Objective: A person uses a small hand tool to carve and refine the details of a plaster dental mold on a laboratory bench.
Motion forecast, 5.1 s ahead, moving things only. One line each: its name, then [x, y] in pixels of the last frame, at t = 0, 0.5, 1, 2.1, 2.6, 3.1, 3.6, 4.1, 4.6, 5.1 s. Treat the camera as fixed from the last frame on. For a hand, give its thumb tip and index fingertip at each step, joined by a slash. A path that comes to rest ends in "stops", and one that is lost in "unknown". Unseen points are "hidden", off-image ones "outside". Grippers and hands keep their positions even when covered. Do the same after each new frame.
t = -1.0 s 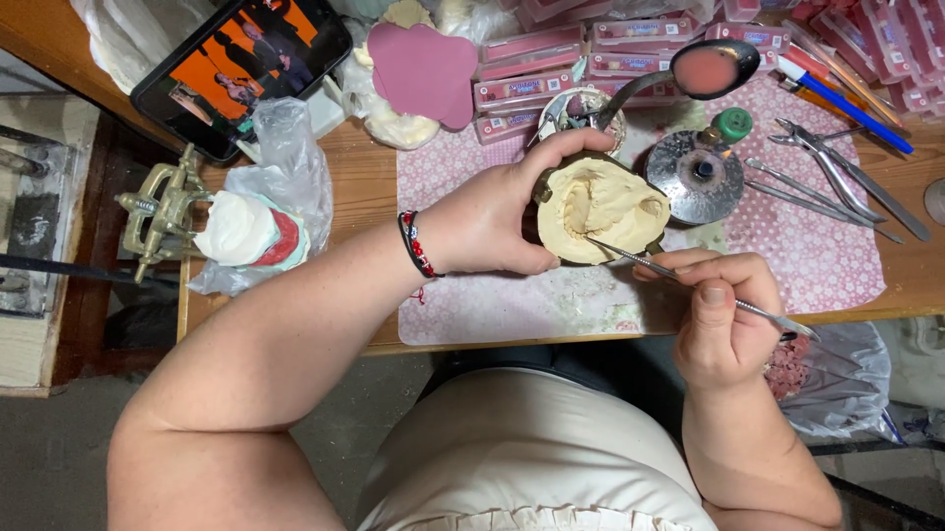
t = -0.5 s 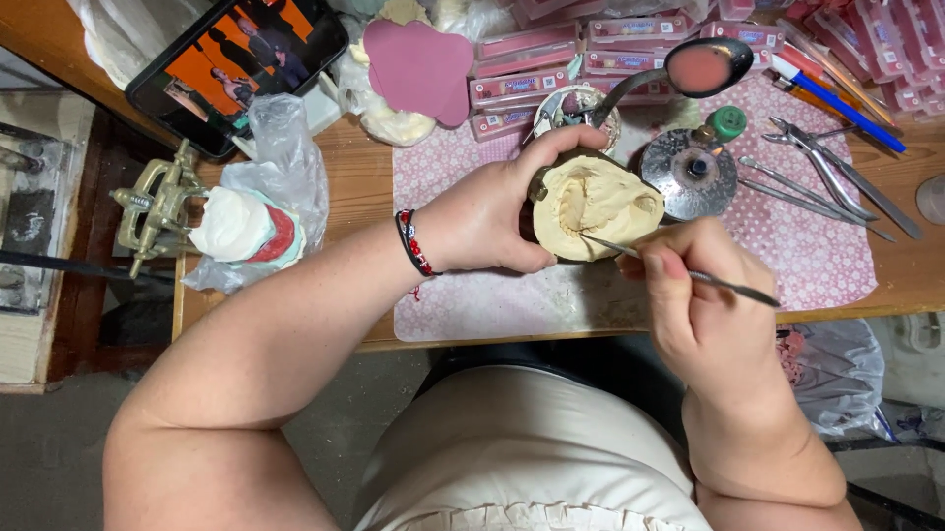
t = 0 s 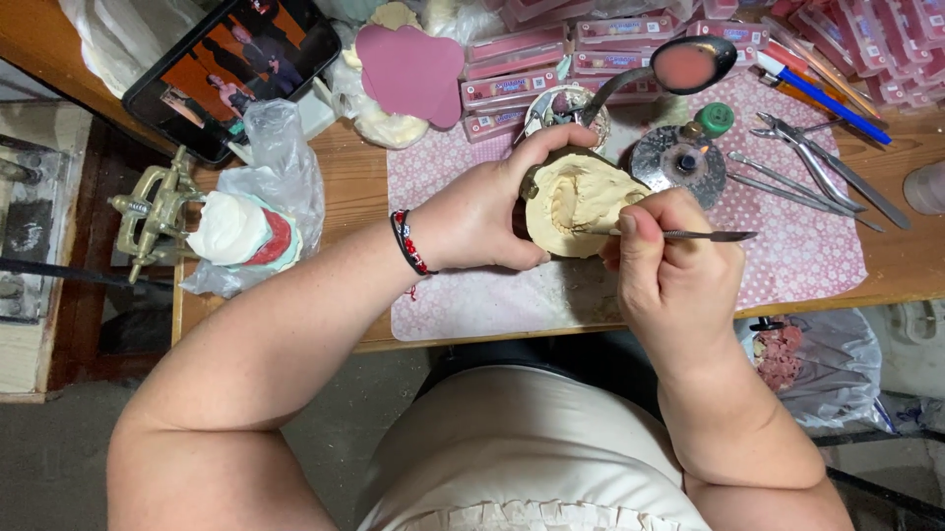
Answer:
thin metal carving tool: [664, 235] [674, 258] [675, 230] [677, 284] [679, 281] [680, 284] [681, 282] [681, 276] [694, 284] [692, 300]
right hand: [639, 208]/[628, 233] [656, 246]/[618, 255] [650, 221]/[618, 227] [667, 276]/[626, 260] [664, 273]/[632, 259] [664, 273]/[630, 262] [663, 272]/[633, 260] [669, 267]/[640, 253] [684, 276]/[649, 265] [688, 294]/[667, 292]

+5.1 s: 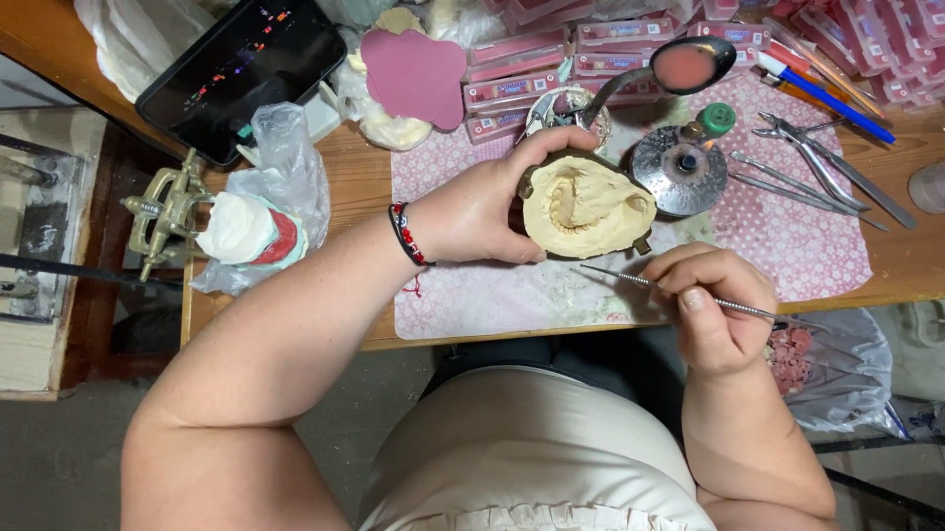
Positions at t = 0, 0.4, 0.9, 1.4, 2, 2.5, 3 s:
thin metal carving tool: [694, 296] [826, 198] [832, 202] [826, 200] [831, 203] stops
right hand: [690, 290]/[669, 289] [845, 173]/[802, 181] [841, 185]/[794, 179] [842, 181]/[809, 189] [851, 181]/[815, 190] [858, 182]/[815, 190] [847, 183]/[814, 190]

